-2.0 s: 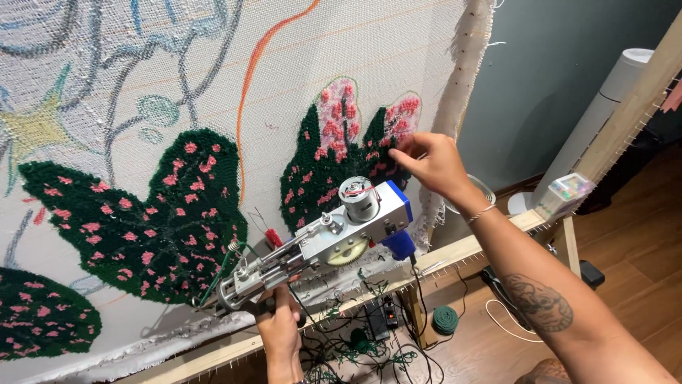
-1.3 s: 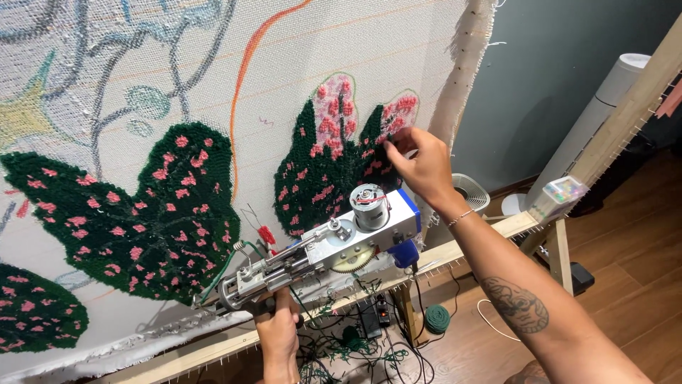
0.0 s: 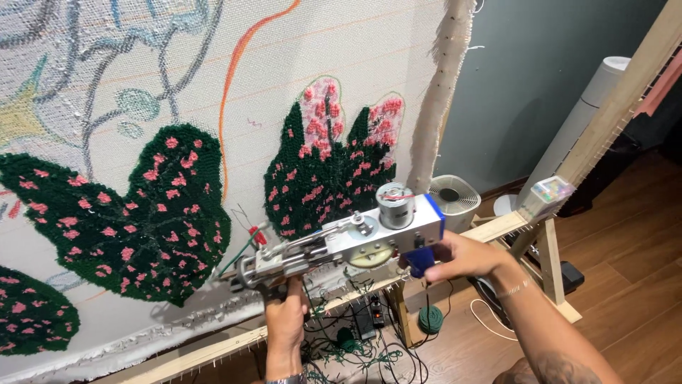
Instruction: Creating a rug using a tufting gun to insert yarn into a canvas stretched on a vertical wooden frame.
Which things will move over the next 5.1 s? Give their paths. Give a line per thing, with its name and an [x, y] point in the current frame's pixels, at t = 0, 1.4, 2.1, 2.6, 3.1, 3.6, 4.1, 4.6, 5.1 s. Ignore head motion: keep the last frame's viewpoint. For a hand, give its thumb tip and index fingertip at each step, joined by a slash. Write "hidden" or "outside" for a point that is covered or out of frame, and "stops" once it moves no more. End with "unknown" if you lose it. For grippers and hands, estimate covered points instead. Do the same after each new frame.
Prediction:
silver tufting gun with blue handle: [357, 241] [532, 216] [505, 210] [496, 208] [475, 203] [480, 205] [485, 201] [515, 206] [534, 205]
left hand: [296, 274]/[301, 270] [446, 212]/[447, 215] [429, 207]/[429, 222] [419, 201]/[417, 213] [407, 189]/[409, 204] [405, 188]/[409, 201] [405, 187]/[409, 195] [429, 207]/[436, 200] [445, 203]/[446, 198]
right hand: [431, 277]/[409, 246] [541, 258]/[537, 251] [517, 253]/[520, 248] [504, 248]/[501, 241] [488, 245]/[490, 235] [487, 244]/[488, 238] [494, 242]/[492, 233] [529, 252]/[528, 245] [551, 250]/[549, 235]

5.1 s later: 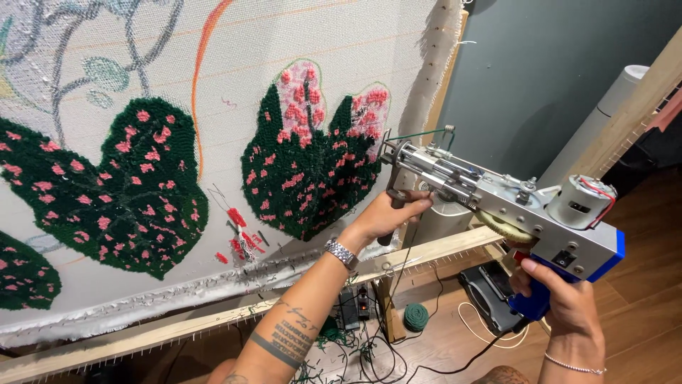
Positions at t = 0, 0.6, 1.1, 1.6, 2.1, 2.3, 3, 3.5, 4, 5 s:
silver tufting gun with blue handle: [517, 215] [582, 228] [470, 221] [345, 247] [340, 260] [346, 261] [345, 271] [335, 278] [333, 277] [343, 275]
left hand: [426, 205]/[430, 201] [396, 164]/[386, 139] [392, 224]/[390, 221] [283, 246]/[285, 252] [277, 249]/[280, 246] [283, 250]/[285, 250] [282, 257]/[284, 250] [274, 258]/[277, 258] [271, 263]/[272, 263] [278, 264]/[282, 254]
right hand: [528, 264]/[529, 247] [584, 285]/[588, 270] [497, 274]/[489, 257] [393, 161]/[423, 135] [405, 165]/[425, 149] [382, 179]/[394, 163] [415, 168]/[414, 162] [416, 169]/[415, 166] [414, 181]/[412, 180] [408, 191]/[411, 185]

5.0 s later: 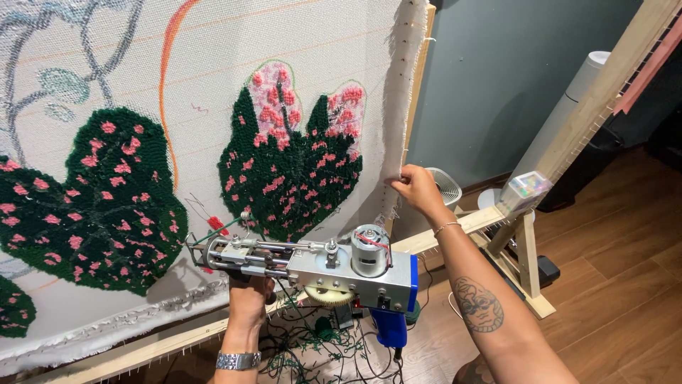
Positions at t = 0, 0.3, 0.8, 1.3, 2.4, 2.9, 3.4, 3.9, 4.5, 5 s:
silver tufting gun with blue handle: [330, 271] [330, 272] [342, 264] [431, 212] [469, 200] [472, 199] [468, 195] [460, 209] [474, 175] [474, 175]
white canvas with tufted leaves: [188, 144] [188, 147] [187, 146] [207, 140] [207, 140] [207, 140] [207, 140] [207, 140] [218, 35] [216, 49]
left hand: [264, 265]/[267, 255] [264, 264]/[267, 258] [275, 263]/[277, 255] [385, 232]/[385, 231] [470, 196]/[462, 192] [475, 204]/[460, 189] [467, 199]/[464, 185] [398, 133]/[402, 124] [405, 43]/[392, 47] [406, 62]/[391, 60]
right hand: [389, 183]/[392, 177] [393, 182]/[390, 175] [400, 180]/[402, 171] [447, 262]/[444, 249] [443, 249]/[443, 256] [441, 246]/[444, 255] [444, 240]/[449, 235] [454, 229]/[471, 215] [417, 114]/[423, 100] [387, 103]/[392, 103]

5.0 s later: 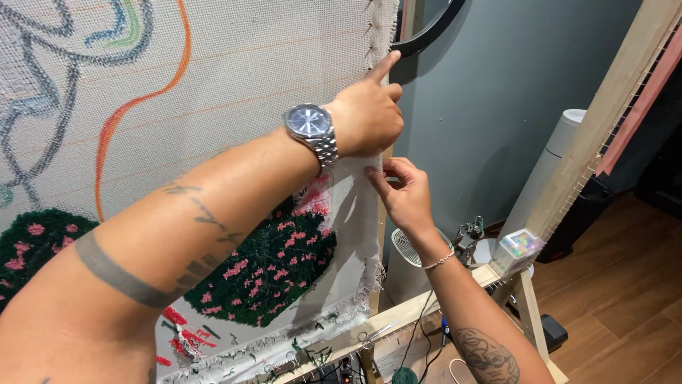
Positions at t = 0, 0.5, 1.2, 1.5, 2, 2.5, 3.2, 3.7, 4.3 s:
white canvas with tufted leaves: [192, 133] [195, 139] [189, 136] [192, 138] [191, 146] [189, 149] [190, 157] [190, 160] [179, 164]
left hand: [383, 135]/[368, 133] [379, 146]/[372, 139] [378, 146]/[373, 137] [384, 136]/[375, 141] [371, 156]/[359, 153] [364, 156]/[356, 156] [366, 157]/[356, 159] [364, 153]/[352, 155] [374, 160]/[377, 151]
right hand: [367, 173]/[373, 172] [369, 170]/[369, 164] [372, 167]/[371, 167] [371, 163]/[373, 167] [378, 162]/[381, 167] [370, 176]/[374, 174] [375, 191]/[376, 159] [371, 187]/[369, 161] [376, 198]/[385, 179]

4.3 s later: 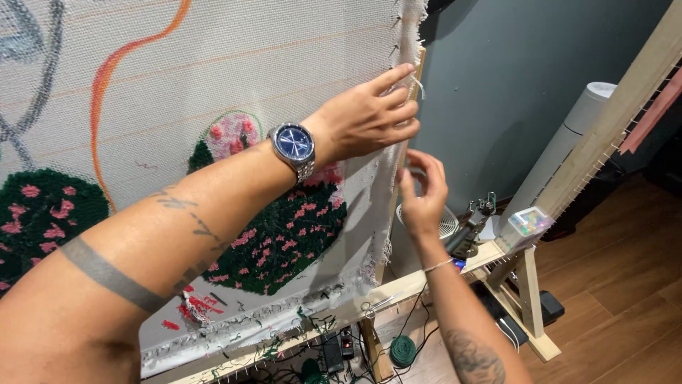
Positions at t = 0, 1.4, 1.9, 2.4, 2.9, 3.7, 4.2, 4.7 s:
white canvas with tufted leaves: [190, 123] [183, 138] [181, 141] [199, 141] [195, 141] [197, 146] stops
left hand: [399, 128]/[403, 118] [378, 146]/[371, 142] [380, 145]/[375, 141] [388, 130]/[382, 126] [387, 135]/[387, 132] [367, 147]/[381, 125] [371, 142]/[380, 127] [381, 136]/[392, 130]
right hand: [396, 170]/[407, 149] [365, 250]/[376, 238] [372, 246]/[381, 236] [378, 175]/[393, 162] [385, 155]/[392, 153] [394, 137]/[394, 134] [394, 134]/[395, 137] [389, 150]/[388, 153]

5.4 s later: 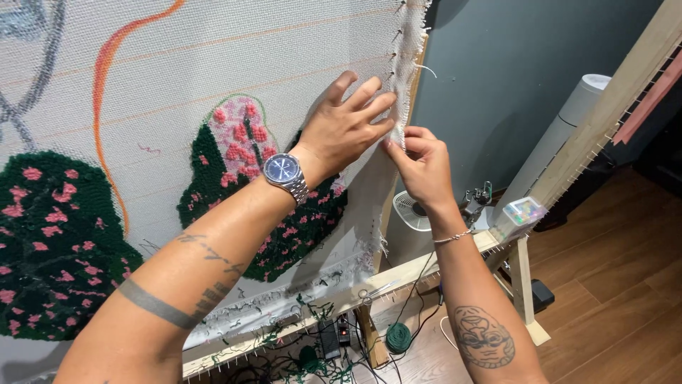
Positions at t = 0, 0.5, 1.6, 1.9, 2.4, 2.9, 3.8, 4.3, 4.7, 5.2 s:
left hand: [376, 128]/[387, 120] [377, 131]/[391, 118] [377, 143]/[372, 144] [380, 145]/[376, 144] [379, 145]/[376, 144] [374, 158]/[373, 146] [380, 156]/[373, 156] [373, 169]/[375, 160] [362, 179]/[376, 153] [361, 180]/[372, 159]
right hand: [388, 144]/[387, 140] [392, 142]/[388, 137] [387, 152]/[394, 149] [386, 155]/[396, 160] [390, 151]/[391, 156] [395, 145]/[402, 147] [386, 164]/[384, 159] [390, 161]/[395, 163] [388, 160]/[397, 166] [390, 156]/[395, 164]

